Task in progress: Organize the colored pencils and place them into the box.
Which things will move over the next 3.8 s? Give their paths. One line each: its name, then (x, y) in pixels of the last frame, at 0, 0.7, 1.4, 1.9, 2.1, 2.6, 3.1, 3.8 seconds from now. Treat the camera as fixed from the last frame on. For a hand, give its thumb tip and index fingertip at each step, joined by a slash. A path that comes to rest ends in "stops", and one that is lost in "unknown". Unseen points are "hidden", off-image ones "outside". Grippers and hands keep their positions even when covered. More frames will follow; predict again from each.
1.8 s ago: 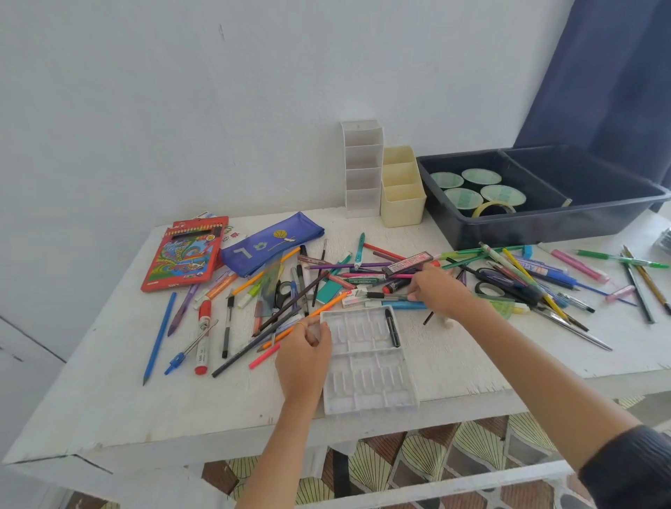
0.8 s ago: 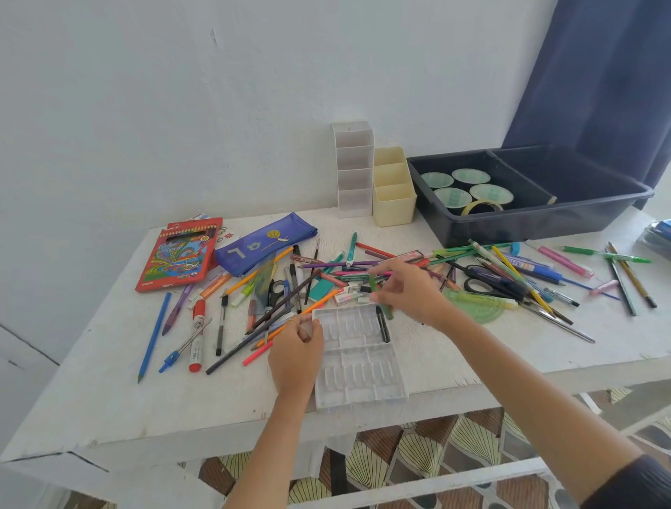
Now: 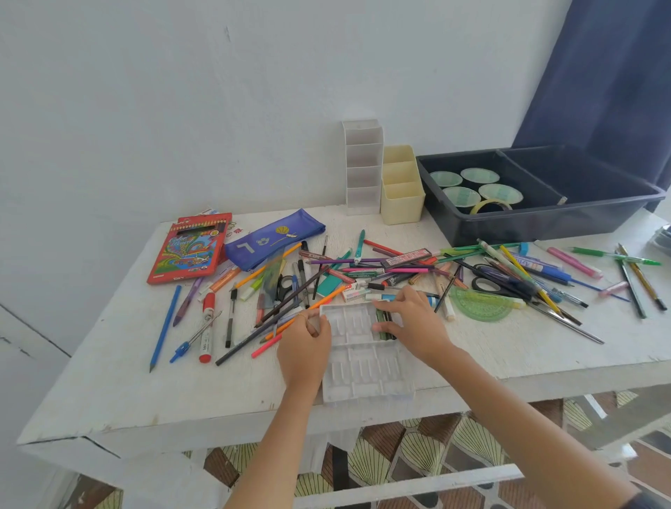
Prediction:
red crayon: (342, 277) (342, 277) (338, 271) (368, 292) (374, 317) (370, 321) (372, 323) (374, 327)
left hand: (320, 313)/(320, 309) (321, 314)/(323, 313) (320, 314)/(321, 309) (319, 314)/(321, 310) (319, 314)/(320, 308) (318, 315)/(319, 307) (310, 321)/(314, 317) (261, 299)/(254, 295)
right hand: (370, 322)/(373, 294) (381, 291)/(379, 294) (335, 273)/(334, 262) (364, 292)/(363, 275) (372, 313)/(371, 298) (371, 321)/(379, 323) (362, 301)/(364, 297) (290, 285)/(302, 280)

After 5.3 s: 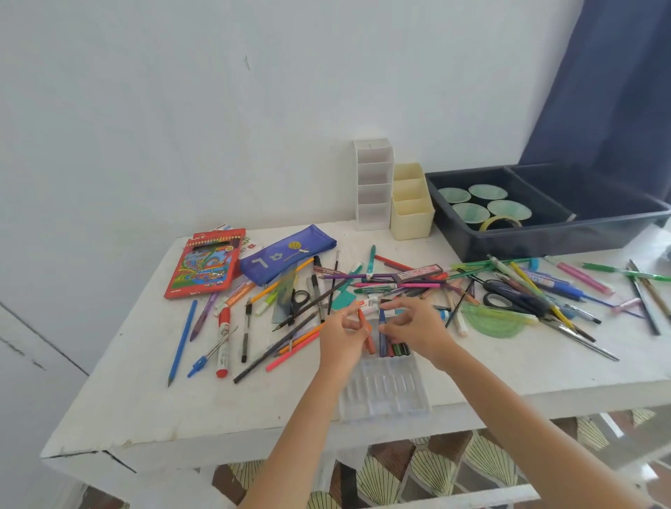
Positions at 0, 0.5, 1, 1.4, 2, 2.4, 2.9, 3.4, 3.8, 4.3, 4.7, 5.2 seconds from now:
blue crayon: (382, 331) (379, 345) stops
red-orange crayon: (367, 331) (369, 336) (370, 339) (371, 341) stops
dark green crayon: hidden hidden (371, 290) (371, 290) (371, 290) (365, 282) (358, 273) (350, 318) (349, 346) (351, 334) (359, 349) (357, 348)
gray-white crayon: hidden hidden hidden hidden hidden hidden (377, 282) (366, 316) (364, 342) (360, 348) hidden hidden
left hand: (365, 327)/(360, 305) (368, 335)/(368, 312) (369, 333)/(367, 328) (368, 338)/(364, 313) (360, 299)/(362, 299) (363, 281)/(359, 281) (363, 277)/(352, 268) (352, 307)/(341, 295) (350, 334)/(341, 320) (347, 329)/(347, 315) (353, 338)/(358, 332) (347, 340)/(350, 331)
right hand: (379, 327)/(381, 309) (376, 341)/(371, 323) (385, 340)/(375, 318) (391, 343)/(378, 318) (392, 300)/(382, 296) (380, 282)/(379, 280) (372, 280)/(375, 284) (362, 310)/(359, 290) (361, 343)/(360, 313) (366, 357)/(362, 339) (365, 339)/(355, 322) (373, 343)/(358, 319)

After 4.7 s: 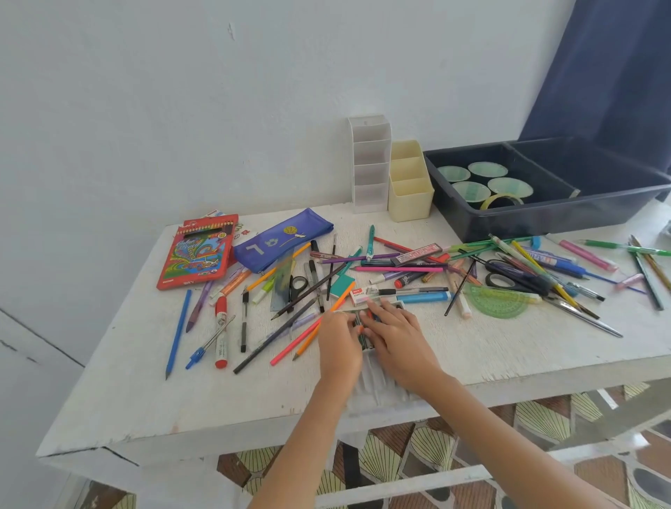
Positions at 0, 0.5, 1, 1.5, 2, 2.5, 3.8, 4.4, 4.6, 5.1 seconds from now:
navy crayon: hidden hidden hidden hidden hidden hidden (385, 291) (339, 333) (339, 334) (338, 341)
pink crayon: (629, 281) (629, 281) (629, 281) (629, 281) (629, 281) (621, 269) (411, 288) (352, 325) (348, 332) (347, 337)
left hand: (355, 323)/(359, 317) (349, 325)/(352, 317) (349, 322)/(354, 311) (471, 282)/(473, 278) (529, 265)/(526, 266) (542, 241)/(539, 240) (386, 282)/(381, 277) (339, 316)/(334, 312) (338, 321)/(334, 309) (331, 335)/(336, 318)
right hand: (367, 324)/(357, 307) (376, 328)/(359, 304) (383, 320)/(372, 297) (504, 306)/(485, 295) (599, 290)/(580, 284) (627, 279)/(602, 271) (411, 290)/(409, 265) (350, 326)/(353, 302) (345, 332)/(344, 309) (341, 332)/(336, 310)

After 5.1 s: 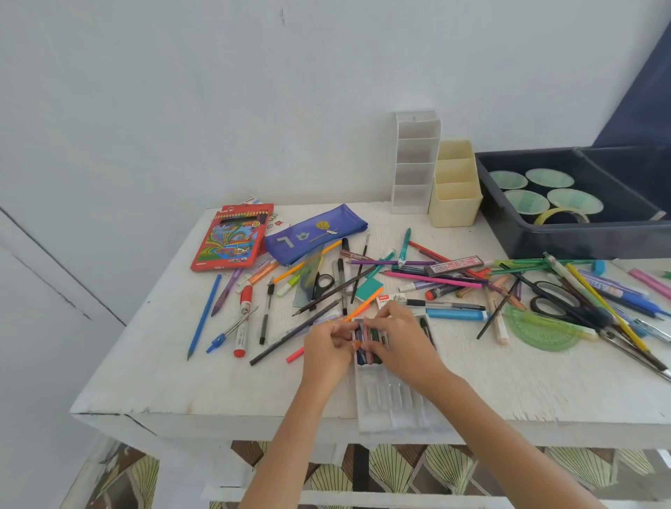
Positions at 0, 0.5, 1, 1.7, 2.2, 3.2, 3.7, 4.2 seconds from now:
ochre crayon: hidden hidden hidden hidden hidden (445, 270) (363, 297) (360, 352)
peach crayon: hidden hidden hidden hidden hidden (481, 262) (421, 298) (381, 364)
left hand: (351, 341)/(357, 324) (354, 340)/(357, 322) (366, 318)/(374, 308) (445, 287)/(447, 279) (476, 279)/(475, 264) (448, 263)/(446, 260) (365, 292)/(363, 285) (364, 348)/(356, 330)
right hand: (361, 340)/(359, 315) (361, 352)/(366, 321) (402, 330)/(392, 304) (491, 302)/(472, 290) (520, 281)/(499, 276) (484, 258)/(478, 251) (422, 301)/(424, 282) (379, 356)/(382, 334)

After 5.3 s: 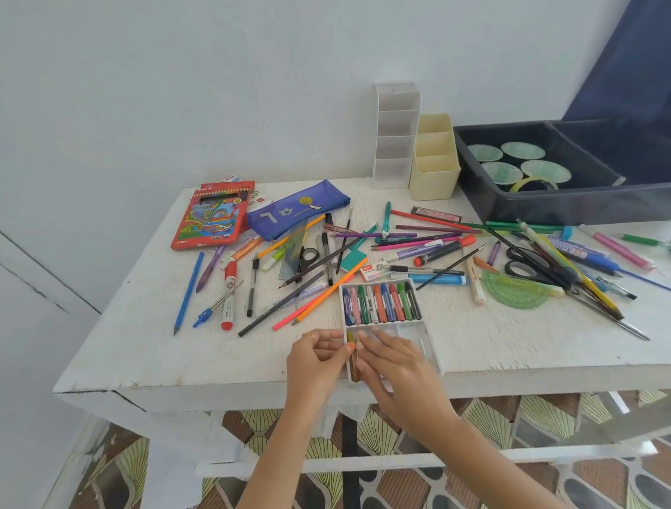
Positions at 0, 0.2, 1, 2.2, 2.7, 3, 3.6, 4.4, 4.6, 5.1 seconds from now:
short orange crayon: (484, 264) (484, 264) (484, 264) (491, 260) (448, 258) (403, 296) (384, 336) (372, 337) (370, 347) (368, 350)
purple crayon: (494, 253) (494, 253) (494, 253) (503, 245) (474, 259) (429, 298) (393, 343) (380, 343) (380, 345) (380, 349)
left hand: (350, 341)/(342, 330) (351, 335)/(343, 324) (464, 264)/(470, 261) (480, 267)/(487, 257) (445, 258)/(438, 244) (400, 296)/(393, 284) (385, 338)/(378, 328) (376, 337)/(367, 329) (369, 335)/(370, 330) (362, 344)/(370, 322)
right hand: (361, 363)/(354, 351) (364, 361)/(356, 344) (515, 295)/(496, 285) (495, 234)/(517, 245) (472, 259)/(465, 242) (430, 301)/(422, 276) (386, 335)/(383, 313) (372, 332)/(373, 312) (372, 334)/(372, 313) (385, 348)/(367, 321)

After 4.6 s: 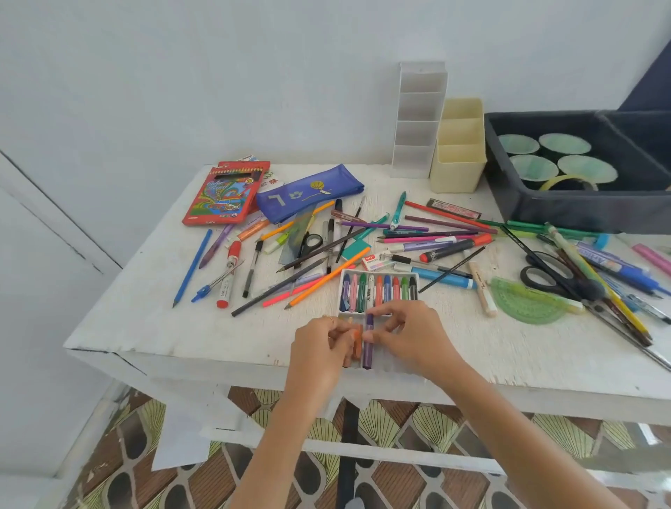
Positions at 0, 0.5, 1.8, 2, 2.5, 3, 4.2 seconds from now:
brown crayon: (345, 217) (345, 217) (345, 217) (345, 217) (351, 216) (353, 206) (376, 345)
teal crayon: (404, 234) (404, 234) (392, 231) (391, 228) (388, 220) (397, 228) (390, 347)
left hand: (357, 330)/(359, 325) (351, 338)/(363, 317) (377, 256)/(390, 253) (373, 261)/(386, 258) (338, 210)/(353, 199) (352, 205)/(346, 202) (380, 329)/(376, 288)
right hand: (361, 329)/(366, 307) (373, 345)/(360, 315) (404, 229)/(405, 224) (404, 234)/(404, 231) (400, 214)/(396, 207) (397, 222)/(403, 211) (390, 334)/(392, 306)

